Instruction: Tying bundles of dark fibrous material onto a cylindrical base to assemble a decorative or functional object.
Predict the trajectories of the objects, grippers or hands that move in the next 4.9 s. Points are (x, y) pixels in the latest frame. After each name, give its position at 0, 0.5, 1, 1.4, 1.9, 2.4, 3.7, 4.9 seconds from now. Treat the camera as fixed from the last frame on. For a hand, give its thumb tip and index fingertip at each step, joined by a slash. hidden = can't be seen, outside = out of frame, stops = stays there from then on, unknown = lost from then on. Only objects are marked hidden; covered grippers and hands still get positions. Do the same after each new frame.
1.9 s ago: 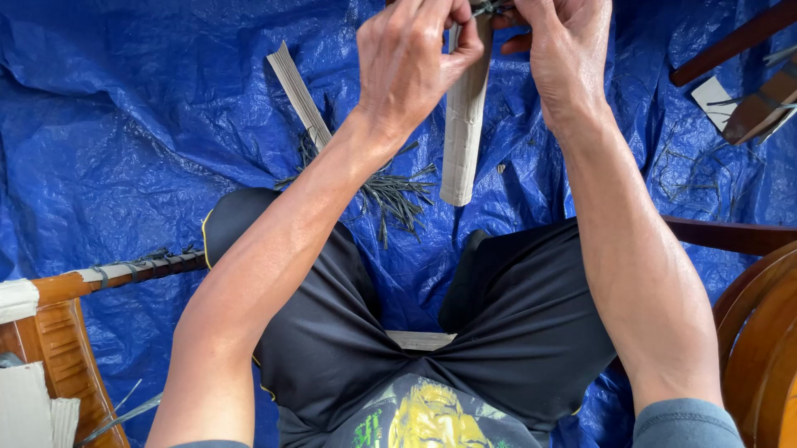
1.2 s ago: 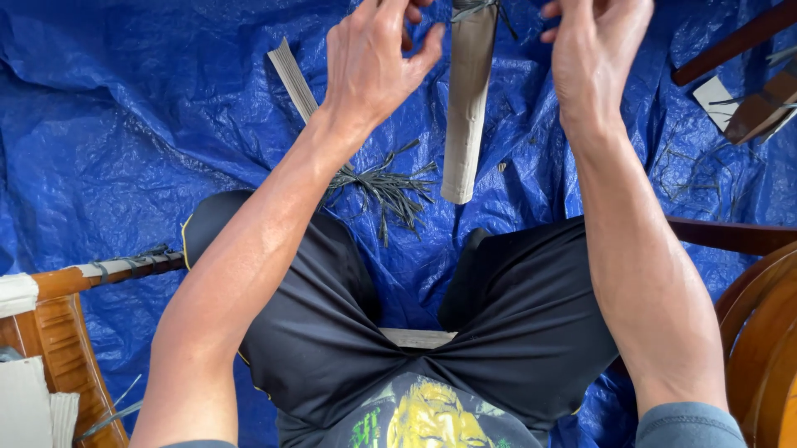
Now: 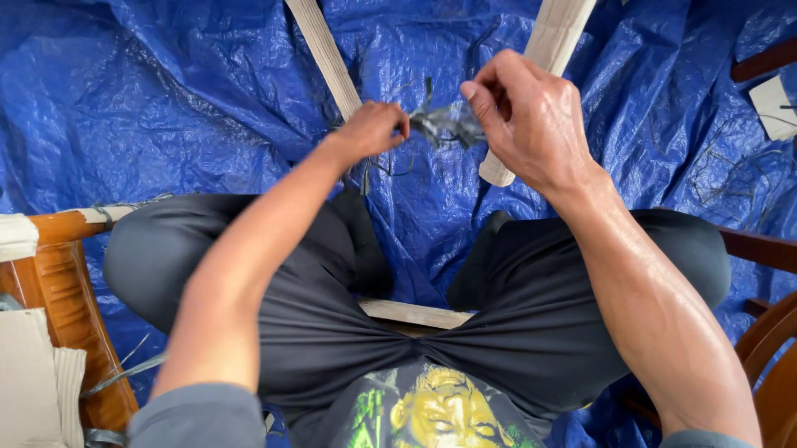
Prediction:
bundle of dark raffia strips: (405, 122) (383, 46) (367, 17) (366, 14) (396, 47) (395, 54) (372, 15) (362, 24)
left hand: (400, 139)/(401, 136) (387, 70)/(385, 48) (380, 37)/(386, 1) (382, 37)/(380, 4) (405, 74)/(401, 44) (401, 74)/(415, 59) (351, 26)/outside (331, 31)/(356, 1)
right hand: (466, 86)/(486, 89) (489, 54)/(505, 71) (483, 55)/(496, 63) (493, 54)/(506, 50) (471, 68)/(481, 23) (491, 55)/(475, 56) (489, 64)/(509, 47) (599, 23)/(596, 56)

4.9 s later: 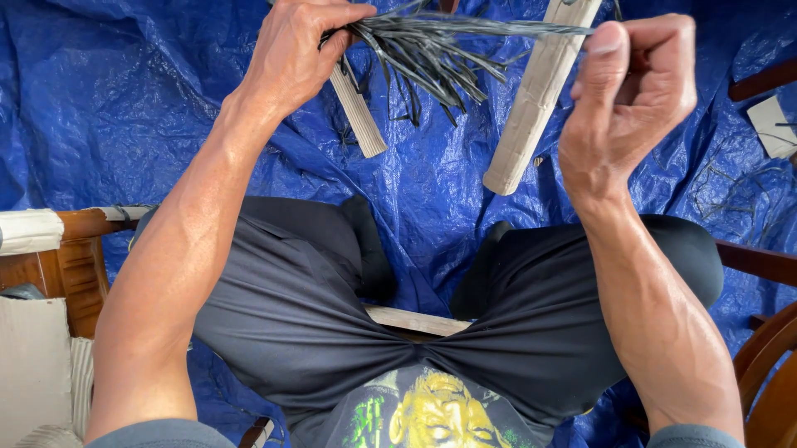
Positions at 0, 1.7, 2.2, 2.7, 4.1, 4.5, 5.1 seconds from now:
bundle of dark raffia strips: (374, 31) (363, 100) stops
dark raffia tie strand: (536, 29) (646, 149) (522, 13) (528, 14) hidden (572, 43) (581, 58)
right hand: (611, 33)/(607, 65) (768, 46)/(717, 69) (585, 60)/(571, 39) (613, 46)/(615, 39) (565, 66)/(568, 54) (588, 38)/(570, 47) (581, 54)/(597, 44)

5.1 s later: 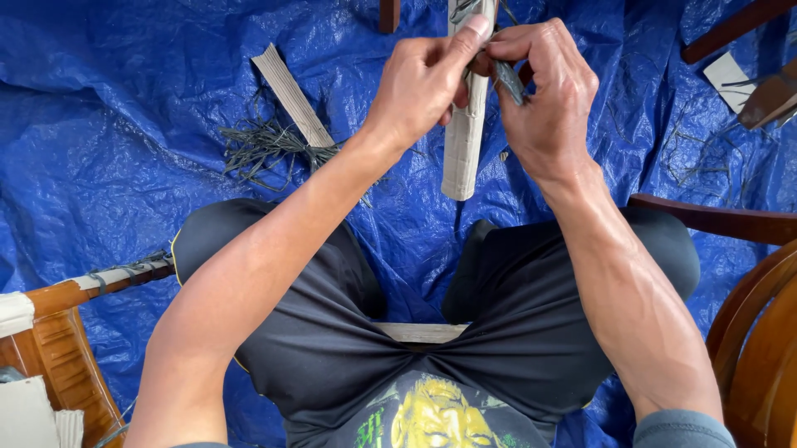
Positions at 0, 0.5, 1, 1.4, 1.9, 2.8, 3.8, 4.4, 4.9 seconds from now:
dark raffia tie strand: (498, 68) (479, 37) (480, 32) (486, 27) (476, 32) (507, 23) (482, 34) (474, 35) (477, 20)
left hand: (480, 33)/(475, 71) (435, 32)/(449, 45) (409, 8)/(431, 36) (402, 2)/(421, 33) (444, 46)/(441, 59) (470, 53)/(498, 17) (482, 37)/(476, 28) (480, 35)/(474, 26) (463, 25)/(449, 2)
right hand: (498, 65)/(505, 56) (527, 26)/(531, 40) (539, 10)/(540, 33) (505, 38)/(497, 43) (496, 25)/(504, 35) (494, 39)/(494, 31) (506, 12)/(519, 13) (492, 46)/(495, 23) (493, 32)/(493, 28)

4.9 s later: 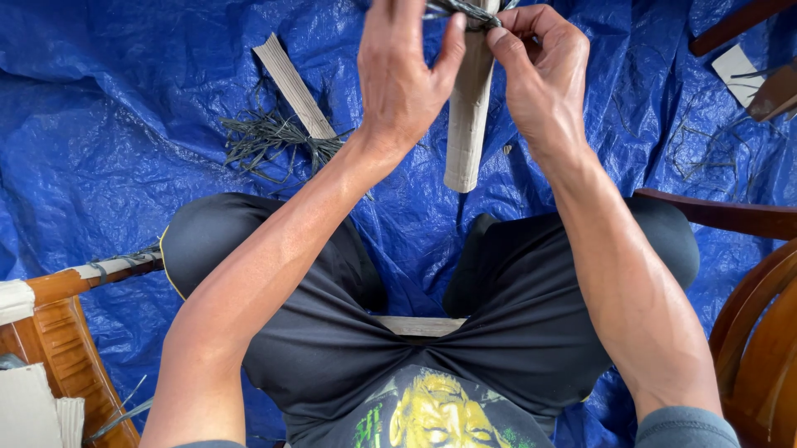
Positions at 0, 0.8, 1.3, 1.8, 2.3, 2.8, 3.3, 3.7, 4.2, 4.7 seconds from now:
bundle of dark raffia strips: (296, 139) (296, 139) (296, 139) (296, 139) (296, 139) (296, 139) (296, 139) (298, 151) (320, 150) (260, 103)
dark raffia tie strand: (481, 16) (486, 24) (481, 24) (479, 11) (486, 26) (486, 21) (431, 56) stops
left hand: (466, 22)/outside (485, 44)/(476, 25) (479, 42)/(469, 36) (481, 38)/(471, 30) (463, 38)/(458, 20) (466, 31)/(458, 30) unknown
right hand: (496, 28)/(497, 25) (496, 33)/(494, 39) (492, 33)/(488, 31) (487, 20)/(491, 23) outside/(527, 20) outside/(523, 11) (575, 1)/(566, 24) (465, 71)/(485, 86) (441, 82)/(465, 95) (448, 76)/(457, 79)

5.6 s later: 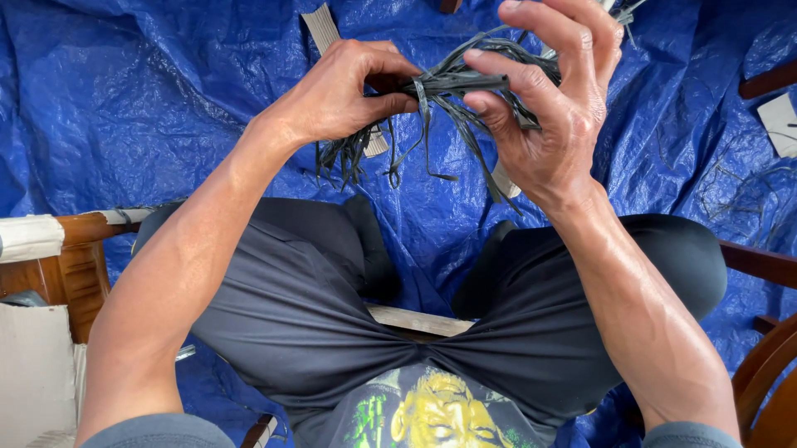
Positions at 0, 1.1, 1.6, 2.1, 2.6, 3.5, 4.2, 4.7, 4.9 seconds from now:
bundle of dark raffia strips: (421, 87) (394, 51) (379, 41) (386, 47) (389, 69) (333, 98) (325, 104) stops
dark raffia tie strand: hidden hidden hidden (493, 66) (492, 89) (672, 55) (589, 43) (582, 56) (588, 54)
left hand: (414, 108)/(425, 79) (385, 61)/(396, 34) (374, 45)/(385, 20) (371, 49)/(394, 32) (371, 74)/(404, 54) (319, 82)/(332, 39) (557, 41)/(561, 37) (526, 14)/(522, 13) outside/(480, 2)
right hand: (454, 101)/(473, 55) (626, 13)/(620, 34) (564, 34)/(552, 23) (546, 36)/(509, 49) (515, 59)/(504, 71) outside/(782, 49) (595, 47)/(601, 38) (600, 70)/(597, 59) (622, 81)/(621, 70)

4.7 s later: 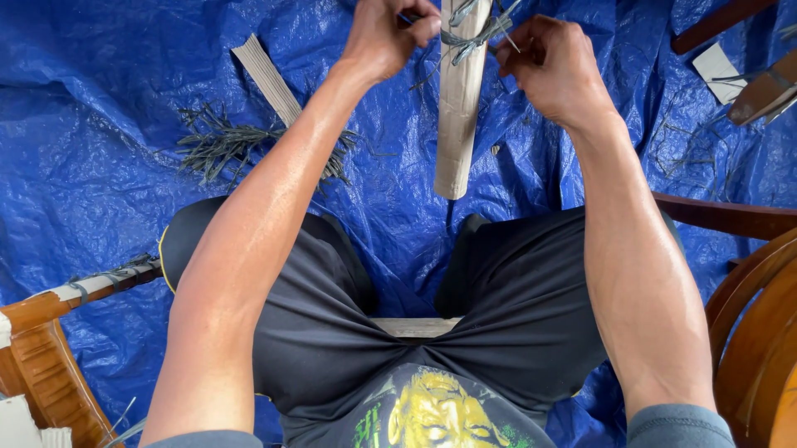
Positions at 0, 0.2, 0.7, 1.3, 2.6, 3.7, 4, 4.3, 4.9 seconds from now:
dark raffia tie strand: (493, 47) (499, 45) (507, 30) (484, 59) (428, 65) (482, 38) (474, 49) (478, 47) (462, 70)
left hand: (434, 18)/(430, 17) outside/(389, 14) (395, 3)/(397, 19) (439, 17)/(445, 30) (392, 11)/(398, 41) (412, 39)/(398, 48) (418, 74)/(398, 88) (438, 106)/(427, 119) (451, 93)/(441, 86)
right hand: (511, 58)/(506, 48) (536, 64)/(532, 54) (528, 41)/(518, 54) (491, 40)/(482, 44) (511, 19)/(498, 45) (511, 35)/(514, 26) (515, 60)/(498, 55) (499, 64)/(483, 54) (481, 46)/(476, 41)

